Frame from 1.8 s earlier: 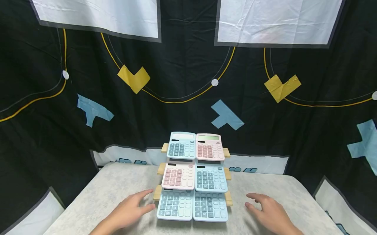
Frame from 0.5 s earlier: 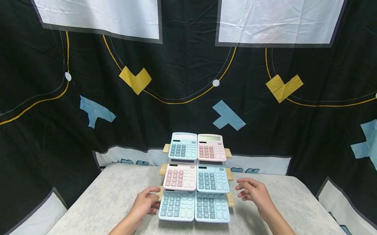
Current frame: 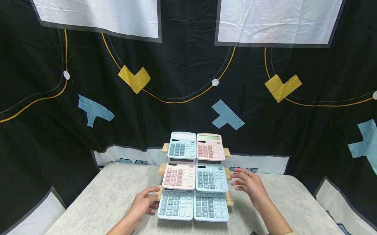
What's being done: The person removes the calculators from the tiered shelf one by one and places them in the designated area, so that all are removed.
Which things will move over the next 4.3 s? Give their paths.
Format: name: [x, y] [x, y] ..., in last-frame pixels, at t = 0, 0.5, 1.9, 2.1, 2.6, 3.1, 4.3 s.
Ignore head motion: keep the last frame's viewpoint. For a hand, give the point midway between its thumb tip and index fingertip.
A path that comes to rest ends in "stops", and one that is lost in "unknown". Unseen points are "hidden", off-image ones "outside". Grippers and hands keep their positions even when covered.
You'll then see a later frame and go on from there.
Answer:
right hand: [230, 170] [228, 161] [220, 154] [220, 154] [219, 154] [219, 154] [224, 156]

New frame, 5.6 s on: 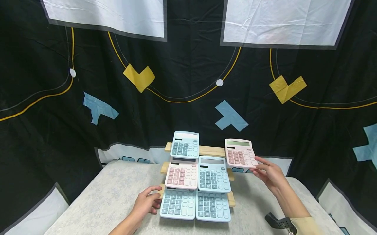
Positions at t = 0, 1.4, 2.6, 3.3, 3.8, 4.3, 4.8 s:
pink calculator: [240, 153] [264, 165] [269, 180] stops
right hand: [250, 160] [273, 173] [276, 188] [280, 191] [282, 192] stops

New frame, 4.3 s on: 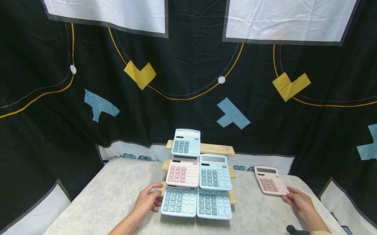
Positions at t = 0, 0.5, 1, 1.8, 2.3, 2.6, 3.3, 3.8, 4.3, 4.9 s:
right hand: [283, 191] [284, 191] [286, 188] [266, 175] [251, 168] [243, 164] [225, 157] [213, 155] [205, 153] [200, 149]

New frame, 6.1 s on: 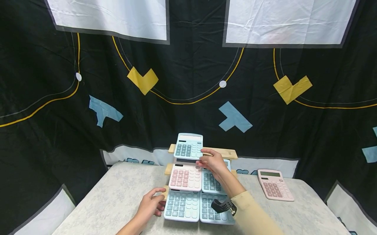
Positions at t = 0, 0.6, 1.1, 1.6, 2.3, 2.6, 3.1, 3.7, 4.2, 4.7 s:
light blue calculator: [189, 147] [190, 146] [189, 147] [190, 147] [198, 146] [205, 146] [217, 147] [231, 148] [241, 150] [251, 155]
right hand: [196, 154] [197, 153] [197, 152] [198, 153] [207, 152] [213, 152] [226, 153] [240, 155] [250, 158] [260, 163]

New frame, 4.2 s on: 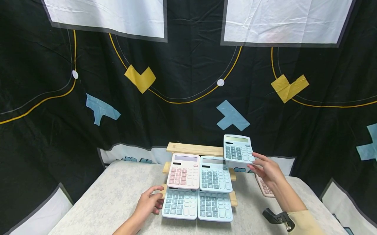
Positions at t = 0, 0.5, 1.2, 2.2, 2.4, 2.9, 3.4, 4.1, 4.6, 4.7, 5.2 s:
light blue calculator: [239, 149] [248, 153] [255, 161] [249, 174] [248, 176] [245, 178] stops
right hand: [247, 157] [257, 161] [262, 170] [257, 183] [256, 184] [252, 185] [254, 186] [254, 188] [255, 189] [255, 189] [268, 195]

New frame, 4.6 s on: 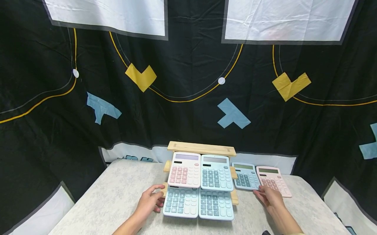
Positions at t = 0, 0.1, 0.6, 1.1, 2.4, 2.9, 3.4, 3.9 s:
right hand: [256, 188] [256, 188] [269, 194] [284, 194] [281, 193] [282, 194] [276, 187] [262, 183]

